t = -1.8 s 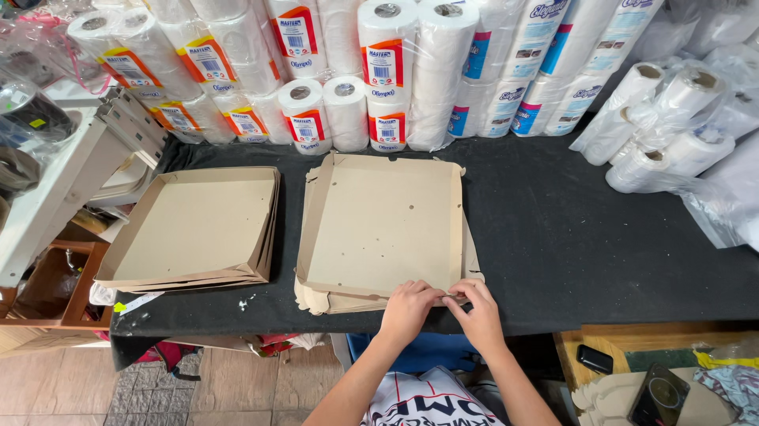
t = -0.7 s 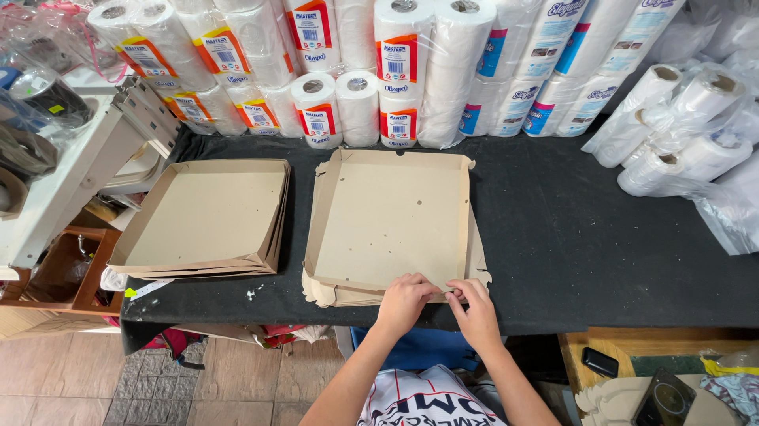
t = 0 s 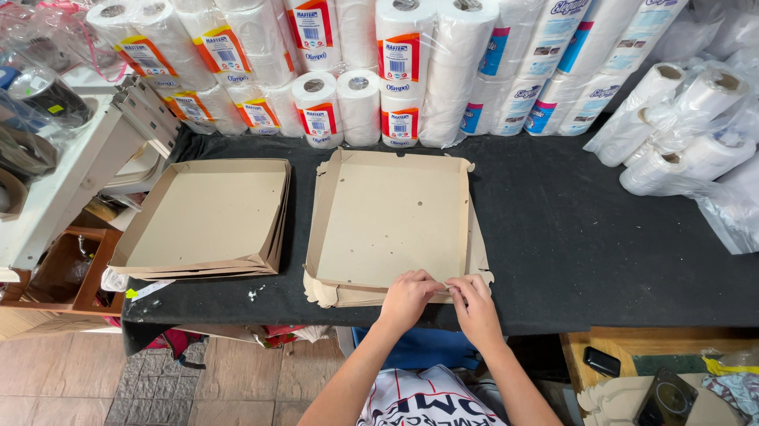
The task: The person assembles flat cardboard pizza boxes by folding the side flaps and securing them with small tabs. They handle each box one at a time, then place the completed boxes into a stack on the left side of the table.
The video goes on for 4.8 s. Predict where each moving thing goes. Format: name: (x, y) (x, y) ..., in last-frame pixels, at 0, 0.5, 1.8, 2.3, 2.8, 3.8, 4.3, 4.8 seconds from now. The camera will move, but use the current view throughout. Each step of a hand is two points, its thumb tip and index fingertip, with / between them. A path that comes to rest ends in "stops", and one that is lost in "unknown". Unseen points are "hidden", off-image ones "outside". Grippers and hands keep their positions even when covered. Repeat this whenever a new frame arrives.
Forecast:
brown cardboard pizza box: (393, 221) (399, 221) (405, 212) (411, 214) (411, 214) (408, 209) (407, 210) (419, 213)
left hand: (433, 290)/(440, 292) (405, 300)/(410, 285) (419, 305)/(440, 298) (426, 290)/(428, 292) (433, 289)/(433, 291) (434, 281)/(433, 281) (432, 284)/(431, 281) (361, 284)/(364, 277)
right hand: (454, 287)/(448, 283) (484, 277)/(482, 272) (432, 307)/(433, 299) (446, 301)/(453, 302) (449, 298)/(453, 288) (459, 288)/(468, 277) (465, 284)/(466, 276) (502, 268)/(499, 264)

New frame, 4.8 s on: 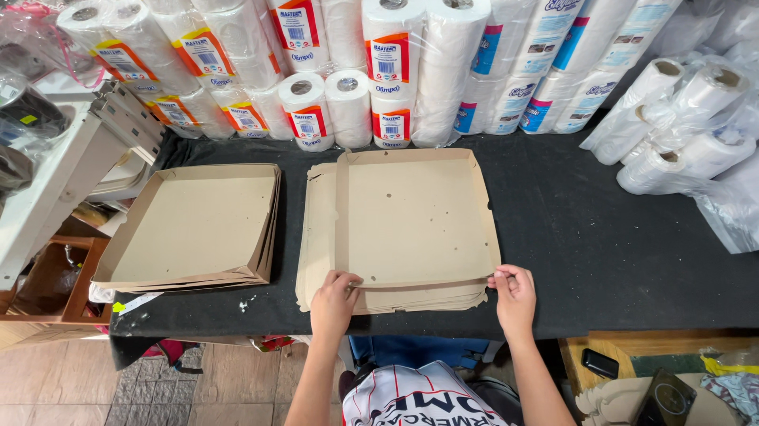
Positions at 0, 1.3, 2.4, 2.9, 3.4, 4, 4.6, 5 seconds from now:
brown cardboard pizza box: (414, 218) (409, 220) (407, 217) (404, 220) (402, 220) (399, 221) (396, 221) (406, 215)
left hand: (357, 292)/(360, 284) (419, 303)/(420, 302) (416, 301)/(428, 291) (419, 292)/(421, 293) (419, 292)/(422, 292) (416, 293)/(419, 292) (400, 291)/(402, 291) (342, 286)/(346, 270)
right hand: (500, 273)/(497, 268) (439, 311)/(441, 308) (445, 302)/(447, 294) (457, 299)/(461, 285) (460, 296)/(458, 280) (454, 296)/(459, 278) (461, 291)/(466, 274) (484, 274)/(485, 264)

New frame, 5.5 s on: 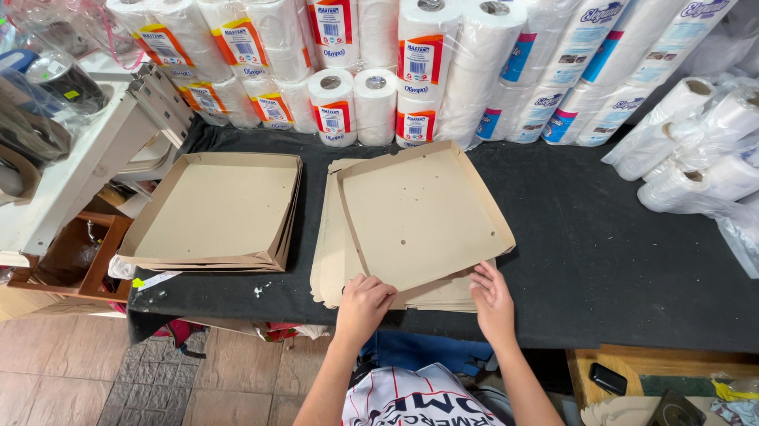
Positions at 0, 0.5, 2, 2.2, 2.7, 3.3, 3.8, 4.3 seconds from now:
left hand: (392, 294)/(393, 296) (426, 303)/(427, 307) (438, 310)/(449, 310) (434, 309)/(449, 307) (425, 292)/(427, 293) (426, 293)/(429, 294) (426, 294)/(430, 294) (388, 275)/(386, 272)
right hand: (473, 288)/(482, 262) (423, 322)/(427, 303) (445, 313)/(451, 303) (447, 313)/(449, 302) (449, 305)/(452, 296) (454, 304)/(458, 295) (456, 301)/(457, 296) (477, 294)/(481, 304)

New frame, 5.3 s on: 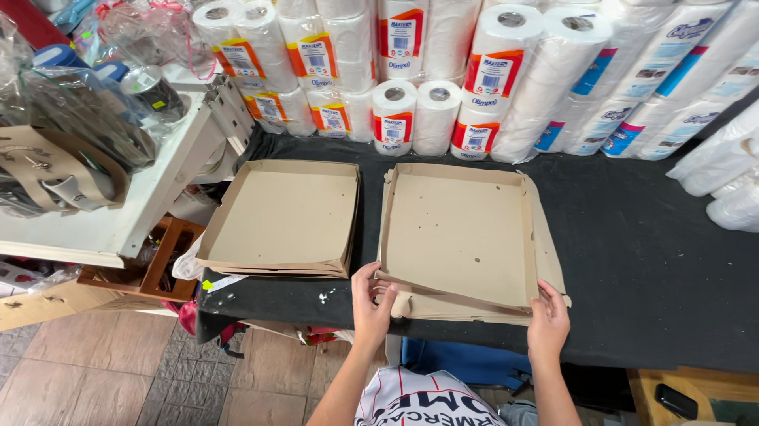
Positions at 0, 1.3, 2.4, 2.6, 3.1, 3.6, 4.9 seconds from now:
brown cardboard pizza box: (458, 234) (287, 220) (279, 214) stops
brown cardboard pizza box: hidden (464, 246) (464, 246) (464, 246) (466, 242) (478, 241) (491, 237)
left hand: (392, 285)/(382, 266) (220, 284)/(194, 271) (338, 283)/(322, 262) (386, 293)/(378, 265) (416, 293)/(406, 273) (420, 293)/(406, 271) (408, 283)/(400, 277)
right hand: (536, 300)/(538, 281) (360, 246)/(358, 237) (400, 276)/(409, 256) (443, 276)/(450, 260) (535, 291)/(551, 280) (555, 290)/(572, 278) (600, 314)/(607, 272)

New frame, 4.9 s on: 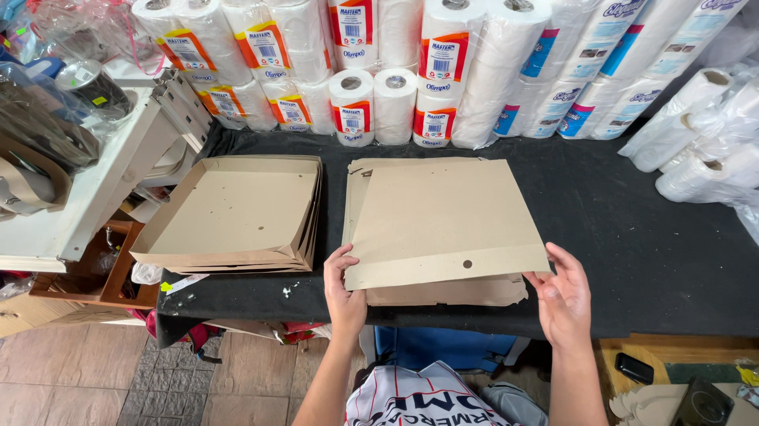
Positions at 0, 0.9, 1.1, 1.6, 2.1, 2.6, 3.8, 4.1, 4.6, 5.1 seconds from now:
brown cardboard pizza box: (441, 219) (489, 252) (459, 209) (430, 216) (437, 217) (442, 221) (430, 221) (430, 220) (429, 219) (423, 222)
left hand: (364, 270)/(355, 264) (355, 275)/(351, 270) (364, 276)/(355, 260) (391, 289)/(385, 275) (423, 300)/(436, 310) (434, 303)/(439, 298) (457, 302)/(454, 301) (458, 303)/(455, 300) (457, 303)/(459, 300) (423, 294)/(426, 290)
right hand: (544, 286)/(552, 246) (546, 273)/(628, 254) (535, 277)/(605, 247) (453, 310)/(445, 283) (432, 313)/(430, 305) (450, 316)/(462, 316) (469, 306)/(472, 308) (465, 308)/(468, 308) (466, 302)/(468, 293) (482, 297)/(479, 295)

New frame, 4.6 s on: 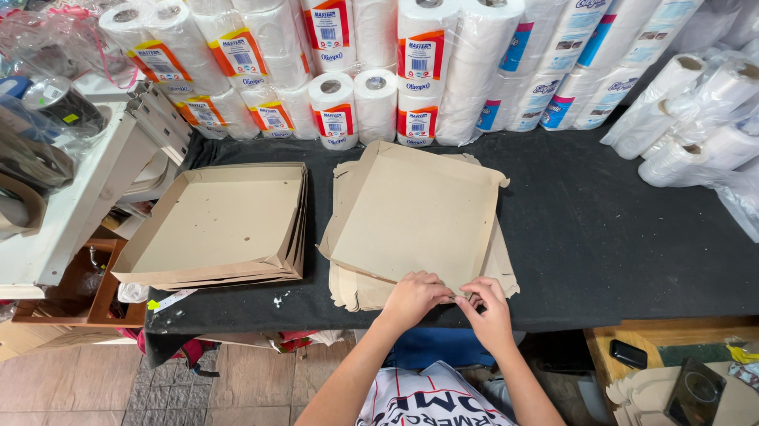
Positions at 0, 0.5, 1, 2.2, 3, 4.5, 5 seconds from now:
brown cardboard pizza box: (416, 218) (410, 221) (418, 220) (421, 219) (402, 228) (420, 222) (423, 225)
left hand: (449, 299)/(451, 297) (414, 293)/(418, 289) (372, 293)/(372, 293) (441, 309)/(443, 306) (446, 301)/(446, 303) (429, 306)/(426, 305) (425, 326)/(424, 311)
right hand: (458, 298)/(459, 289) (473, 292)/(470, 291) (494, 271)/(495, 263) (450, 313)/(455, 312) (461, 301)/(462, 295) (429, 309)/(425, 299) (461, 291)/(459, 295)

